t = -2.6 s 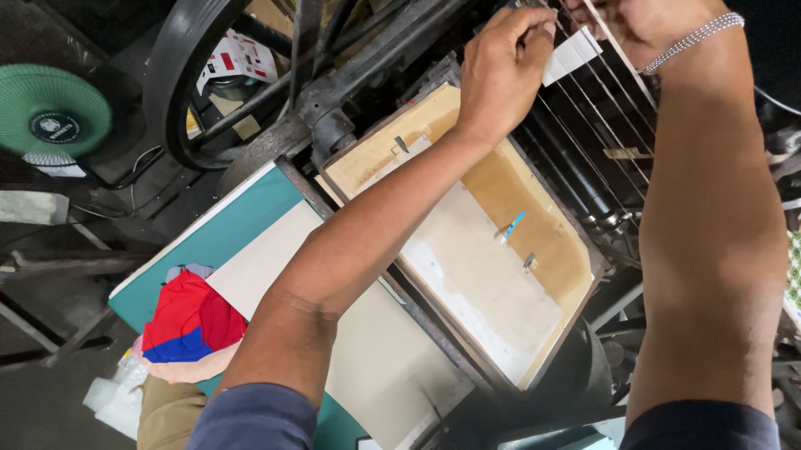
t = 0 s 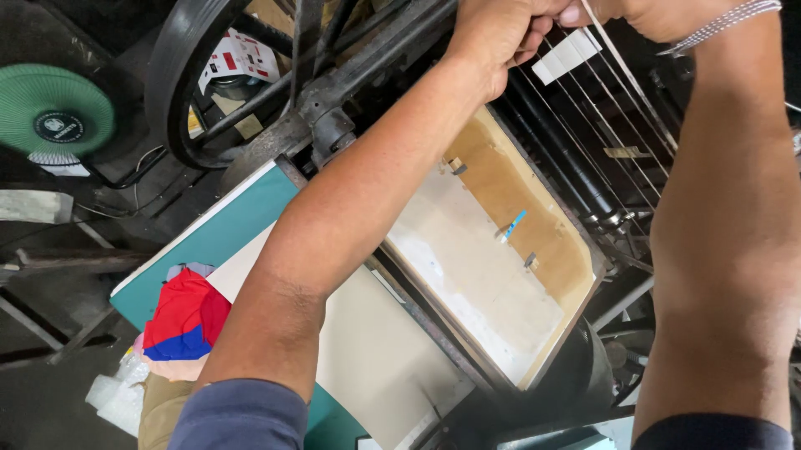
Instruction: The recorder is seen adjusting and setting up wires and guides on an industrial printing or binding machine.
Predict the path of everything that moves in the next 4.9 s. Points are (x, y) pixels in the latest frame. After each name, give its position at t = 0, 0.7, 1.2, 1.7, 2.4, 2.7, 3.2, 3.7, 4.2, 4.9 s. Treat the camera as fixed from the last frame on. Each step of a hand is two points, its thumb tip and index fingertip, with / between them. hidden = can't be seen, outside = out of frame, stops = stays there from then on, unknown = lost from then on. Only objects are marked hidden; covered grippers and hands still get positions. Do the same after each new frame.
left hand: outside/(546, 9) outside (558, 4)/(555, 21) (565, 10)/(544, 27) (557, 19)/(557, 17) (558, 24)/(564, 16) (558, 2)/(568, 17) (560, 4)/(563, 6) (550, 18)/(551, 2) (537, 14)/outside

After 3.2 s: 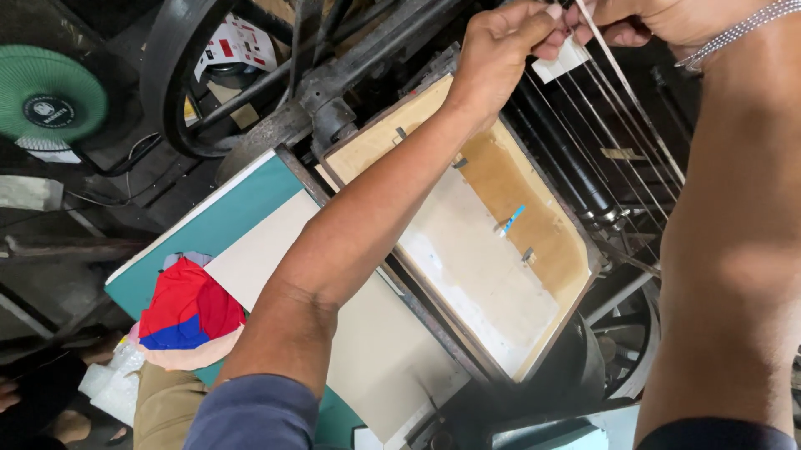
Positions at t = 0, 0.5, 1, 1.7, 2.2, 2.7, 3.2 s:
left hand: (554, 11)/(565, 25) (557, 13)/(560, 14) (547, 26)/(548, 11) (535, 22)/(551, 6) (447, 130)/(454, 100) (252, 393)/(226, 367) (287, 398)/(241, 352)

